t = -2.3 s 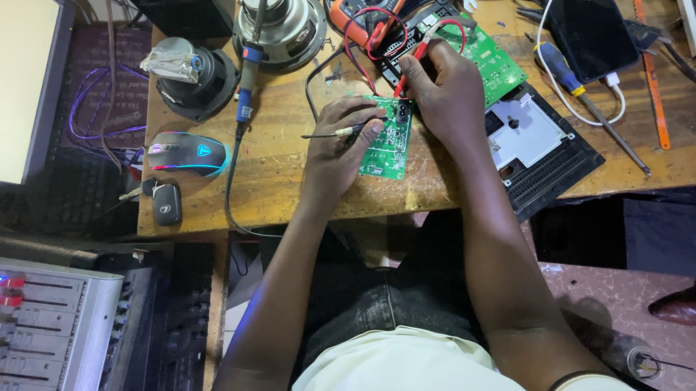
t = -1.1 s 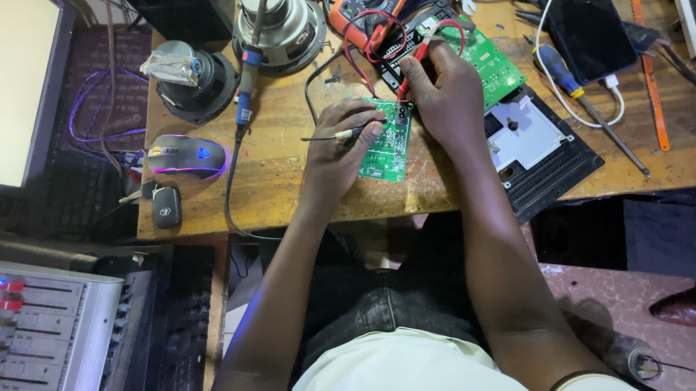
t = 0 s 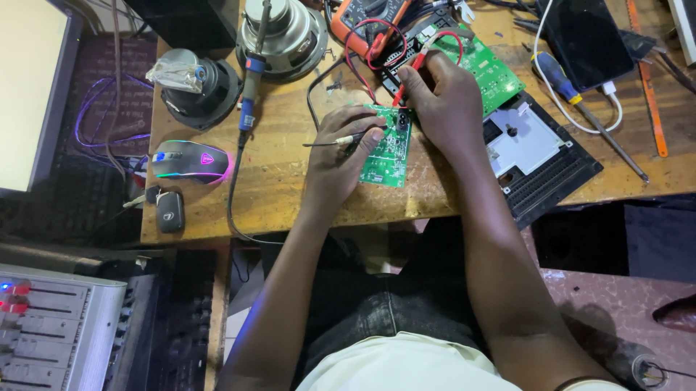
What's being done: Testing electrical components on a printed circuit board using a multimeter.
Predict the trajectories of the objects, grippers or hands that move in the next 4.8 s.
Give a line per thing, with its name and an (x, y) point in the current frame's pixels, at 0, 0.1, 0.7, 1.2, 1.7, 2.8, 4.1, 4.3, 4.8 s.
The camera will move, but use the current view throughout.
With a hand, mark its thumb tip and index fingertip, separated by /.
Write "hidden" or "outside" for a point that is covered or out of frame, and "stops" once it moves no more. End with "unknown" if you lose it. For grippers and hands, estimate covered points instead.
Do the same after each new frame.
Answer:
red multimeter probe: (410, 76) (410, 76) (410, 76) (411, 76) (411, 77) (412, 140) (403, 141) stops
left hand: (379, 133)/(385, 123) (379, 132)/(386, 123) (380, 133)/(386, 122) (379, 132)/(385, 122) (375, 129)/(381, 116) (373, 124)/(373, 107) (365, 119)/(368, 105) stops
right hand: (402, 68)/(427, 94) (402, 68)/(428, 94) (403, 68)/(427, 94) (404, 67)/(428, 92) (404, 66)/(432, 94) (406, 144)/(401, 132) (399, 147)/(392, 132) stops

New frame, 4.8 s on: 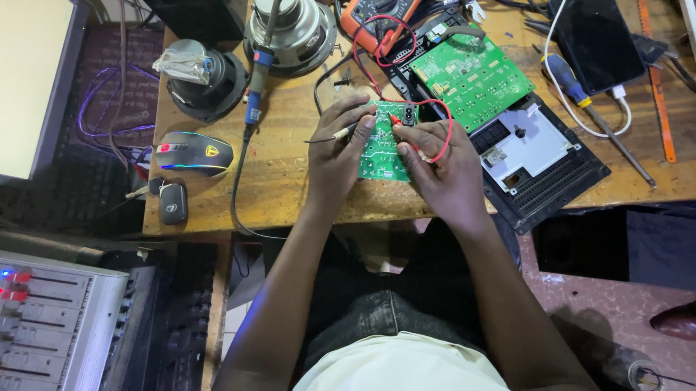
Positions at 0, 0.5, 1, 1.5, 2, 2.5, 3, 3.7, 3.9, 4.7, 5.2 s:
black multimeter probe with pale taped end: (350, 129) (350, 129) (346, 127) (344, 127) (344, 126) (345, 126) (344, 126) (340, 125) (332, 125) (328, 141) (328, 137)
left hand: (372, 116)/(375, 103) (372, 117)/(375, 106) (367, 114)/(373, 108) (365, 113)/(374, 111) (364, 114)/(374, 111) (364, 113)/(374, 110) (364, 113)/(374, 111) (361, 111)/(369, 106) (353, 110)/(362, 106) (356, 130)/(351, 115) (356, 121)/(350, 108)

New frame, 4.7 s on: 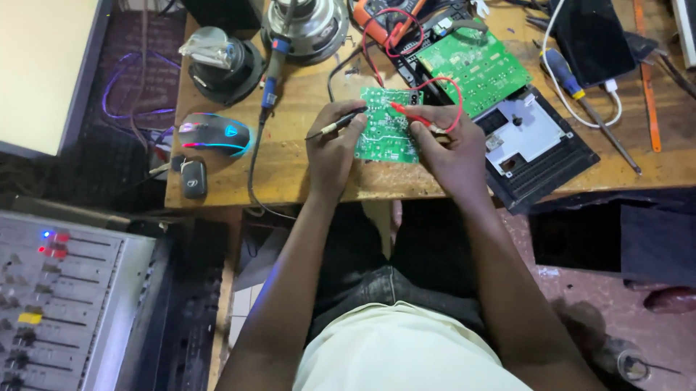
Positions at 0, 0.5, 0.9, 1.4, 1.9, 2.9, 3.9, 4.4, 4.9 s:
red multimeter probe: (415, 118) (408, 117) (404, 118) (406, 117) (403, 102) (402, 106) (404, 102) (404, 105) (410, 111)
black multimeter probe with pale taped end: (339, 124) (340, 120) (341, 119) (342, 120) (341, 108) (346, 109) (344, 109) (341, 108) (337, 108)
left hand: (365, 115)/(361, 100) (365, 106)/(361, 94) (366, 108)/(362, 98) (370, 107)/(365, 95) (368, 94)/(364, 83) (370, 95)/(368, 83) (367, 94)/(366, 85) (364, 92)/(365, 85) (363, 95)/(361, 90)
right hand: (415, 125)/(409, 106) (409, 127)/(402, 109) (406, 129)/(398, 112) (406, 128)/(400, 109) (404, 121)/(398, 98) (403, 123)/(396, 101) (406, 117)/(397, 93) (408, 120)/(400, 98) (412, 125)/(405, 104)

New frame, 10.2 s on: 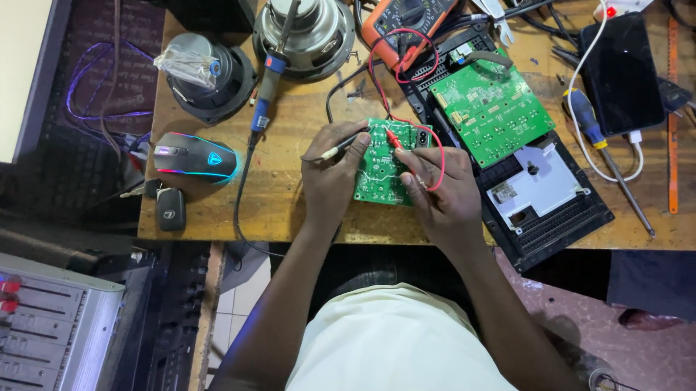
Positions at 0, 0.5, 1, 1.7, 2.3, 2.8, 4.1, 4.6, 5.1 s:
red multimeter probe: (403, 155) (404, 156) (417, 158) (406, 157) stops
right hand: (405, 170)/(399, 149) (406, 172)/(399, 150) (423, 170)/(416, 148) (408, 170)/(403, 145) stops

